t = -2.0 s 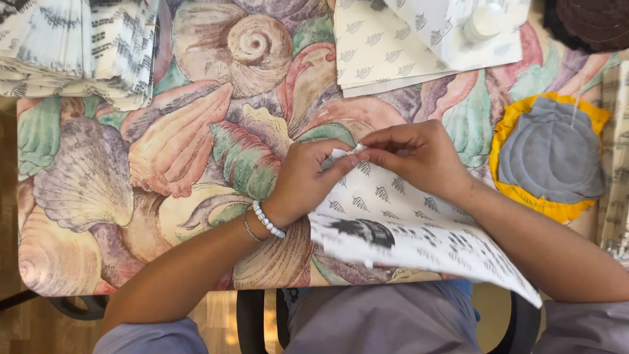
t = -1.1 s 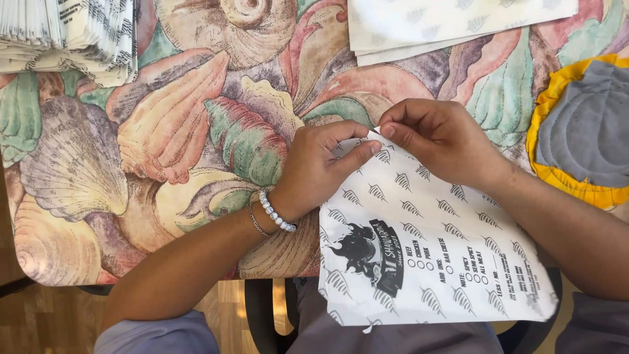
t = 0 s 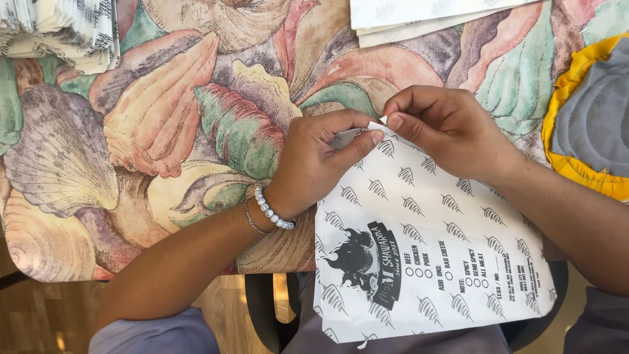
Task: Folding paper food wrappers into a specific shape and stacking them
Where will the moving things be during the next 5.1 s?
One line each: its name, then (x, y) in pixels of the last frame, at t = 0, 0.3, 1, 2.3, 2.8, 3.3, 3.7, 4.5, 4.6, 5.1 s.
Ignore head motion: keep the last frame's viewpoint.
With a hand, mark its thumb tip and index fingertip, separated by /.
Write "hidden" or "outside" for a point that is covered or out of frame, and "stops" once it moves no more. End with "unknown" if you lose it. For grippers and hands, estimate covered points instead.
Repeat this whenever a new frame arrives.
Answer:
bunch of white printed paper wrappers: (425, 241) (422, 241) (432, 196) (444, 148) (473, 137) (405, 195) (414, 231) (433, 231) (435, 229) (429, 230)
left hand: (374, 133)/(380, 130) (376, 132)/(381, 129) (363, 142)/(349, 71) (336, 156)/(321, 129) (164, 180)/(253, 124) (336, 169)/(341, 162) (348, 207)/(345, 182) (363, 171)/(364, 157) stops
right hand: (393, 121)/(386, 127) (392, 119)/(386, 127) (458, 141)/(442, 113) (452, 128)/(495, 34) (559, 194)/(545, 185) (431, 287)/(418, 253) (409, 171)/(401, 158) (389, 163)/(385, 154) (386, 166)/(381, 149) (375, 120)/(372, 119)

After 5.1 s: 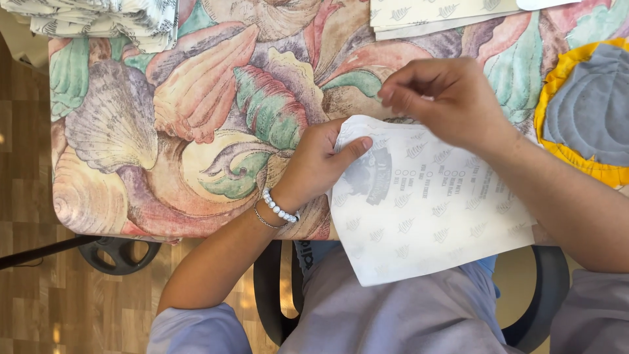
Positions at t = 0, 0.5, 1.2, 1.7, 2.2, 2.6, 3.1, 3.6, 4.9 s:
bunch of white printed paper wrappers: (428, 197) (427, 192) (425, 203) (421, 178) (433, 87) (428, 112) (430, 94) (451, 129) (440, 98)
left hand: (370, 139)/(373, 135) (373, 141)/(376, 149) (372, 142)/(361, 158) (367, 128)/(366, 125) (347, 116)/(340, 111) (344, 114)/(335, 125) (350, 140)/(344, 135) (339, 173)/(363, 145) (341, 149)/(337, 138)
right hand: (383, 94)/(381, 95) (367, 131)/(376, 126) (383, 121)/(382, 122) (436, 162)/(406, 89) (532, 113)/(575, 7) (523, 86)/(563, 26) (528, 93)/(562, 39) (525, 106)/(560, 67) (507, 126)/(556, 68)

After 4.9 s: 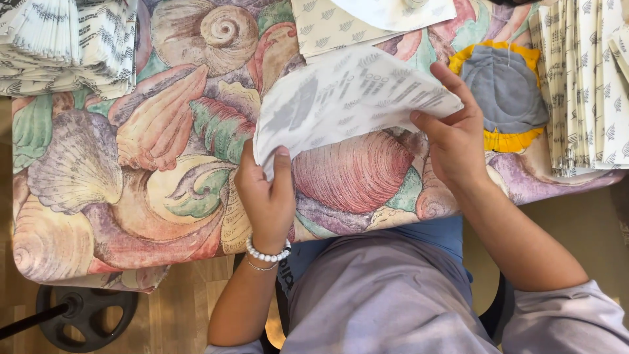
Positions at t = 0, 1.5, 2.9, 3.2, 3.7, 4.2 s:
bunch of white printed paper wrappers: (354, 98) (351, 154) (346, 153) (345, 153) (348, 149) (349, 161)
left hand: (280, 148)/(277, 141) (282, 156)/(280, 143) (276, 150)/(276, 154) (273, 151)/(274, 158) stops
right hand: (414, 114)/(437, 66) (370, 127)/(373, 103) (398, 136)/(382, 122) (408, 150)/(390, 132) (420, 131)/(423, 122) (423, 152)/(416, 149)

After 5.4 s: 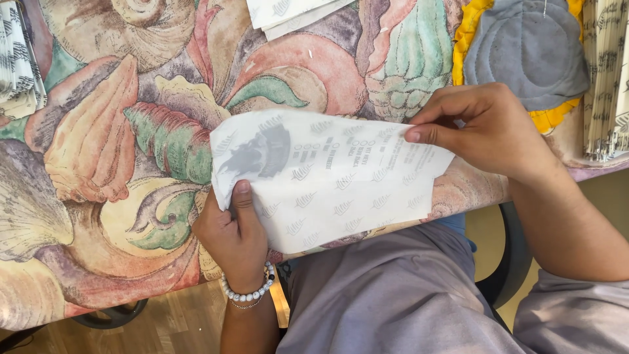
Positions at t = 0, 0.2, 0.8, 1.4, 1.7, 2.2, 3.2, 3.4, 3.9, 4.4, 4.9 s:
bunch of white printed paper wrappers: (329, 177) (330, 176) (328, 170) (308, 136) (323, 96) (334, 121) (321, 137) (329, 140) (294, 158) (285, 216) (377, 242)
left hand: (240, 182)/(239, 180) (241, 182)/(240, 177) (244, 181)/(245, 180) (222, 180)/(221, 165) (226, 186)/(224, 163) (240, 192)/(229, 170) (220, 196)/(220, 181) (217, 197)/(218, 183) (215, 203)/(209, 179) (222, 240)/(232, 220) (251, 254)/(229, 249)
right hand: (408, 140)/(407, 126) (412, 137)/(417, 129) (423, 118)/(425, 120) (450, 134)/(462, 48) (434, 99)/(469, 32) (423, 109)/(480, 35) (415, 123)/(424, 78) (416, 126)/(425, 77) (367, 168)/(387, 88) (356, 129)/(329, 136) (460, 129)/(449, 110)

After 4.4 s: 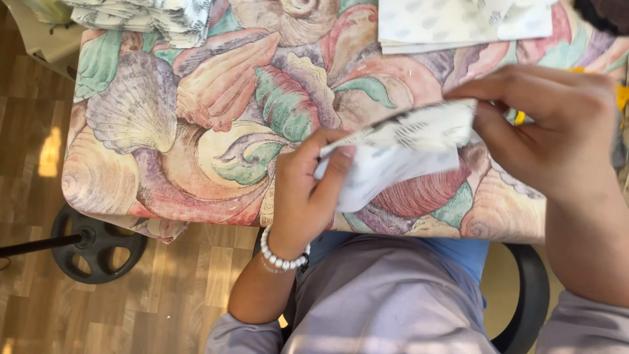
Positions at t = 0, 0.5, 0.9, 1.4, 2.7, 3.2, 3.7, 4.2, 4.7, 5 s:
bunch of white printed paper wrappers: (398, 148) (458, 190) (441, 154) (417, 145) (408, 151) (417, 148) (420, 146) stops
left hand: (349, 148)/(350, 145) (400, 138)/(370, 142) (419, 86)/(393, 90) (396, 101)/(385, 90) (379, 91)/(374, 82) (374, 83)/(376, 85) (374, 83)/(370, 92) (381, 81)/(368, 95) (375, 87)/(368, 98) (377, 82)/(365, 97)
right hand: (477, 96)/(454, 96) (531, 137)/(524, 125) (490, 107)/(494, 98) (427, 92)/(448, 35) (392, 80)/(392, 78) (421, 70)/(398, 75) (408, 72)/(406, 78) (425, 68)/(435, 81) (433, 76)/(403, 83) (446, 62)/(432, 76)

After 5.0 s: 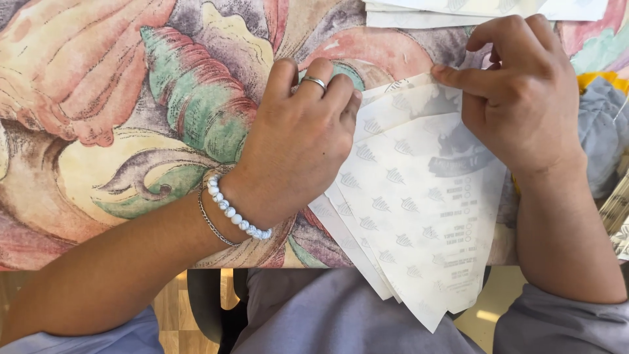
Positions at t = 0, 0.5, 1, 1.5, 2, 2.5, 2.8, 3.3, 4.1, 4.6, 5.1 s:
bunch of white printed paper wrappers: (413, 197) (413, 199) (415, 204) (429, 214) (450, 239) (438, 171) (390, 103) (392, 163) (394, 130) (342, 170) (378, 184)
left hand: (360, 94)/(340, 111) (343, 103)/(333, 110) (369, 156)/(353, 84) (369, 173)/(367, 156) (383, 212)/(379, 186) (313, 189)/(323, 162) (247, 170)/(251, 153) (240, 200)/(249, 187) (231, 184)/(244, 156) (243, 221)/(234, 178) (248, 219)/(244, 222)
right hand: (462, 56)/(437, 74) (478, 55)/(438, 73) (488, 81)/(469, 41) (496, 177)/(512, 148) (517, 169)/(536, 150) (504, 192)/outside (465, 124)/(518, 29) (482, 131)/(616, 39) (492, 124)/(598, 48) (440, 105)/(445, 108) (472, 141)/(487, 122)

